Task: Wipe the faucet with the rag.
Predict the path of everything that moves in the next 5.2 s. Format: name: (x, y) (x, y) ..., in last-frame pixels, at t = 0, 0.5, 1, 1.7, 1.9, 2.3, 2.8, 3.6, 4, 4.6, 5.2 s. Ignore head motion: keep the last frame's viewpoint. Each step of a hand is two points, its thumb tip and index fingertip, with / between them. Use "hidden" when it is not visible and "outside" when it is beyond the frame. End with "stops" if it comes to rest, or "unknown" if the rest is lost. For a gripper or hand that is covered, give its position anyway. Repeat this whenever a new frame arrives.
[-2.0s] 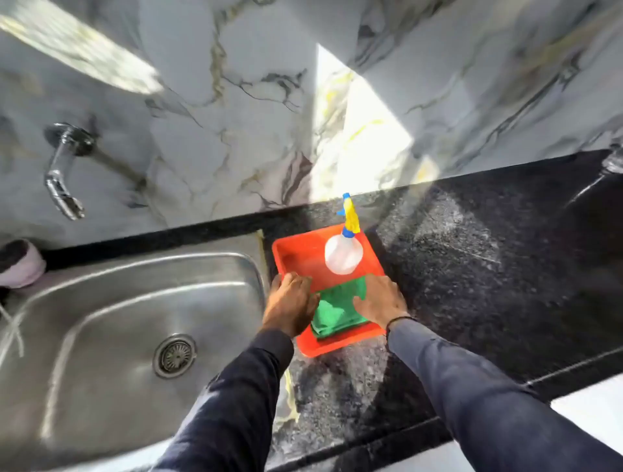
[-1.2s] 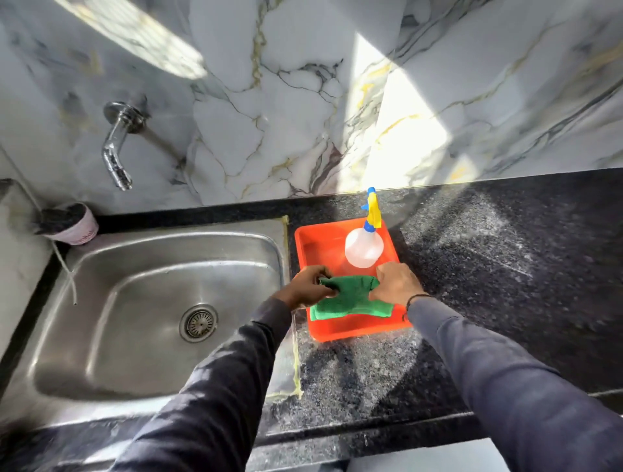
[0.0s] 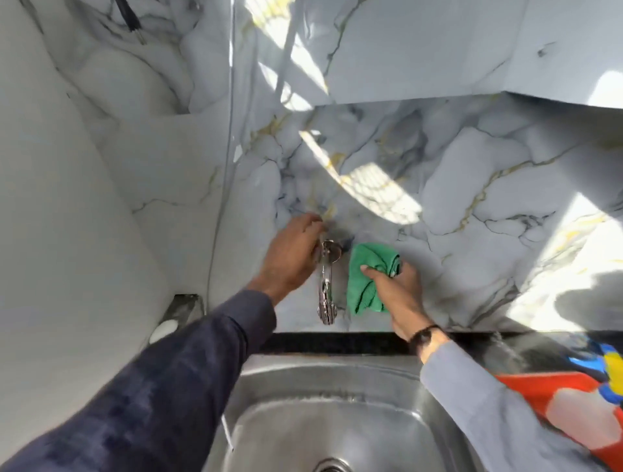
green cloth rag: (372, 277) (326, 252) (316, 285) (314, 253) (302, 265) (315, 276) (314, 263) (319, 298) (328, 323) (331, 304) (295, 278)
left hand: (314, 241)/(324, 228) (310, 194)/(326, 166) (312, 193)/(326, 163) (311, 195)/(326, 165) (313, 195)/(326, 164) (313, 195)/(326, 164) (313, 196)/(328, 166) (312, 197)/(327, 166) (316, 207)/(328, 172) (327, 292)/(335, 292) (297, 271)/(283, 262)
right hand: (362, 268)/(370, 261) (334, 254)/(328, 237) (328, 286)/(319, 284) (330, 261)/(314, 250) (310, 267)/(306, 257) (295, 298)/(312, 281) (309, 266)/(330, 251) (309, 306)/(332, 287) (323, 339)/(338, 310) (313, 317)/(342, 261) (330, 243)/(338, 217)

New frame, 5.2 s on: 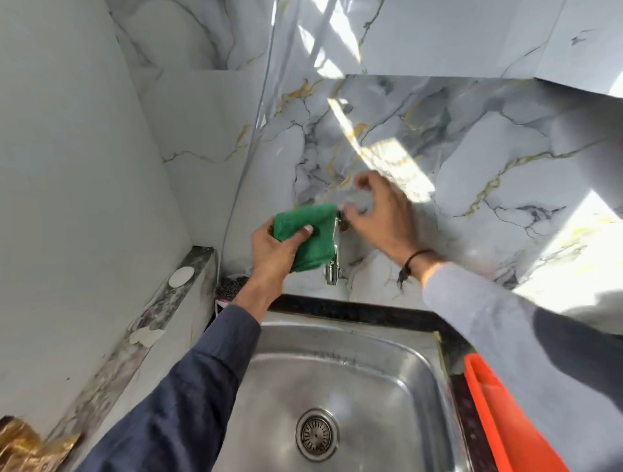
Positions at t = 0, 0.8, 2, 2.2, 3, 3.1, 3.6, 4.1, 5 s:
green cloth rag: (308, 236) (315, 228) (308, 243) (315, 223) (317, 261) (303, 256) (342, 227) (341, 231) (328, 290)
left hand: (311, 229)/(299, 221) (309, 246)/(316, 214) (325, 260)/(297, 237) (320, 239)/(312, 209) (322, 279)/(320, 259) (303, 268)/(300, 244) (360, 237)/(345, 228) (349, 243)/(336, 220) (345, 298)/(328, 281)
right hand: (344, 206)/(355, 183) (377, 143)/(367, 99) (376, 158)/(382, 124) (375, 160)/(381, 126) (374, 161)/(380, 125) (374, 161)/(380, 126) (375, 162)/(380, 127) (375, 163)/(380, 127) (364, 204)/(373, 193)

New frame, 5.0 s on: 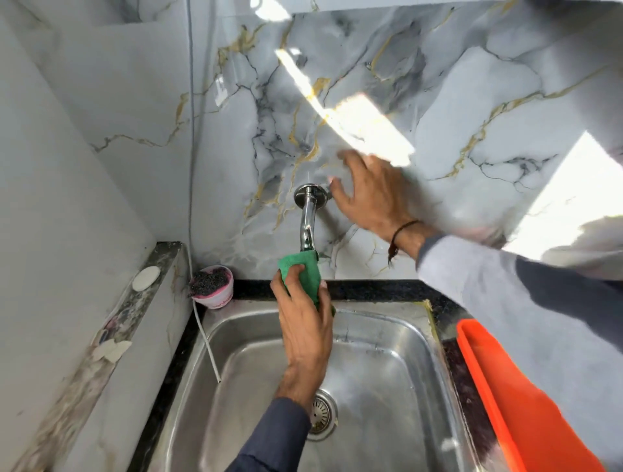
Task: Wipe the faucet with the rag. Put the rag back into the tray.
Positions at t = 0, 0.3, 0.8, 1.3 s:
green cloth rag: (303, 275) (313, 279) (443, 372) (557, 416)
left hand: (323, 282)/(302, 266) (338, 289)/(292, 250) (426, 371)/(425, 351) (549, 411)/(524, 393)
right hand: (333, 174)/(343, 161) (324, 271)/(330, 282) (447, 368)/(444, 357) (561, 412)/(589, 425)

